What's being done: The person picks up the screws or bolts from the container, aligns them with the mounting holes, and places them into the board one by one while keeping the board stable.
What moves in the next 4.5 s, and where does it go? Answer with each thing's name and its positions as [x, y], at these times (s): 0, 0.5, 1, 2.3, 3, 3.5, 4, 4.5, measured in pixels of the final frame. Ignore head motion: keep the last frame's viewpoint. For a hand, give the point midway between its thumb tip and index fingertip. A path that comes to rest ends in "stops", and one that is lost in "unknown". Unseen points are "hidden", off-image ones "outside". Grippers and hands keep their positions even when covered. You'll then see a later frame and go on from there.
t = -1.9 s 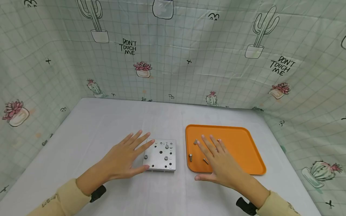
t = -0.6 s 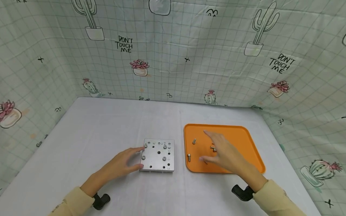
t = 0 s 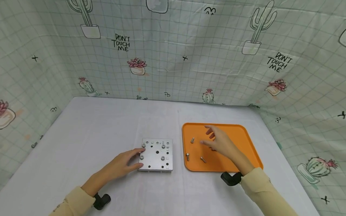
large silver socket-head bolt: [213, 149] [212, 148] [211, 146] [202, 145] [172, 143] [159, 147] [156, 150] [156, 152]
right hand: [203, 133] [210, 146] [213, 149] [203, 143] [173, 142] [160, 145] [158, 148] [158, 150]

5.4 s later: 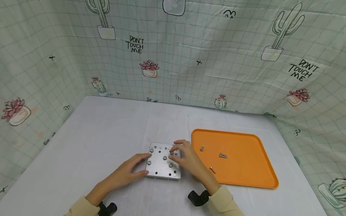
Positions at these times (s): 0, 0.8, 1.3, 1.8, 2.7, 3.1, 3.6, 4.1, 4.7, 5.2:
short silver bolt: [202, 148] [202, 148] [202, 148] [202, 148] [203, 148] [203, 148] [196, 150] [190, 153] [184, 156] [177, 160]
right hand: [171, 154] [199, 149] [206, 149] [203, 149] [203, 150] [203, 150] [198, 154] [193, 156] [188, 159] [185, 161]

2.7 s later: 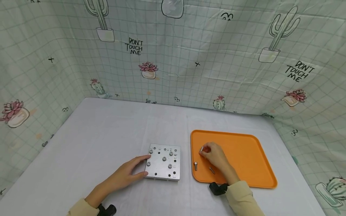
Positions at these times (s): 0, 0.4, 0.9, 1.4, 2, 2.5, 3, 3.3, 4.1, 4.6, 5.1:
short silver bolt: [202, 149] [202, 149] [195, 151] [189, 153] [183, 157] [177, 161] stops
right hand: [202, 151] [202, 151] [197, 154] [192, 157] [187, 160] [184, 162] [180, 158] [177, 158] [178, 159] [198, 158] [197, 163]

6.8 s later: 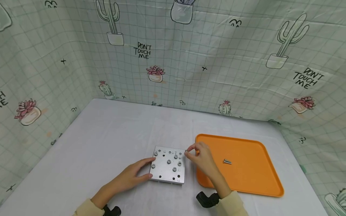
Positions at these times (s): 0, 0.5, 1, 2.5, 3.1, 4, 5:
right hand: [188, 152] [182, 150] [182, 150] [187, 150] [207, 154] [217, 173] [217, 172]

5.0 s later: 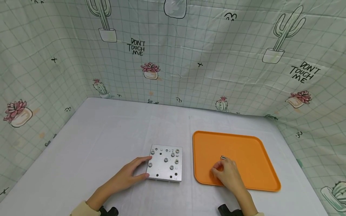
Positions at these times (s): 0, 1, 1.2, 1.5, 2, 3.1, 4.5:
thin silver screw: [212, 170] [197, 154] [191, 151] [184, 148] [173, 147] [160, 152] [161, 153]
right hand: [214, 169] [198, 153] [193, 150] [186, 147] [174, 144] [162, 150] [192, 146]

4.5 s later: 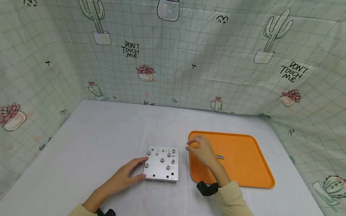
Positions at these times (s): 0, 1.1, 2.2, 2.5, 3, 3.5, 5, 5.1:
small silver screw: [220, 156] [218, 156] [216, 157] [215, 156] [206, 149] [181, 145] [152, 149] [153, 149]
right hand: [188, 145] [218, 157] [217, 157] [216, 155] [206, 149] [183, 144] [154, 147] [154, 147]

